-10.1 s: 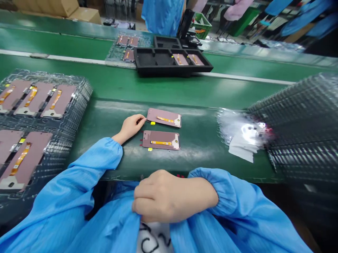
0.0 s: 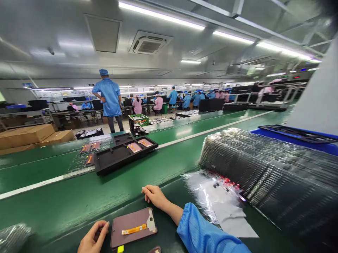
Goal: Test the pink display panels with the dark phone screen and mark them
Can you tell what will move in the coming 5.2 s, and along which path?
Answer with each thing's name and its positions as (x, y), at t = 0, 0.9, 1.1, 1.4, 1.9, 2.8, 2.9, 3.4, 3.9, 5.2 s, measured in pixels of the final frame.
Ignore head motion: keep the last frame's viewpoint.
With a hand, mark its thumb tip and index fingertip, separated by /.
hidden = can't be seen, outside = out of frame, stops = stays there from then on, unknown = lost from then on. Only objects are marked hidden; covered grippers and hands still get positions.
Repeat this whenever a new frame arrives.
left hand: (110, 225)/(108, 228) (109, 229)/(109, 237) (109, 229)/(109, 235) (109, 228)/(109, 235) (110, 228)/(109, 234) stops

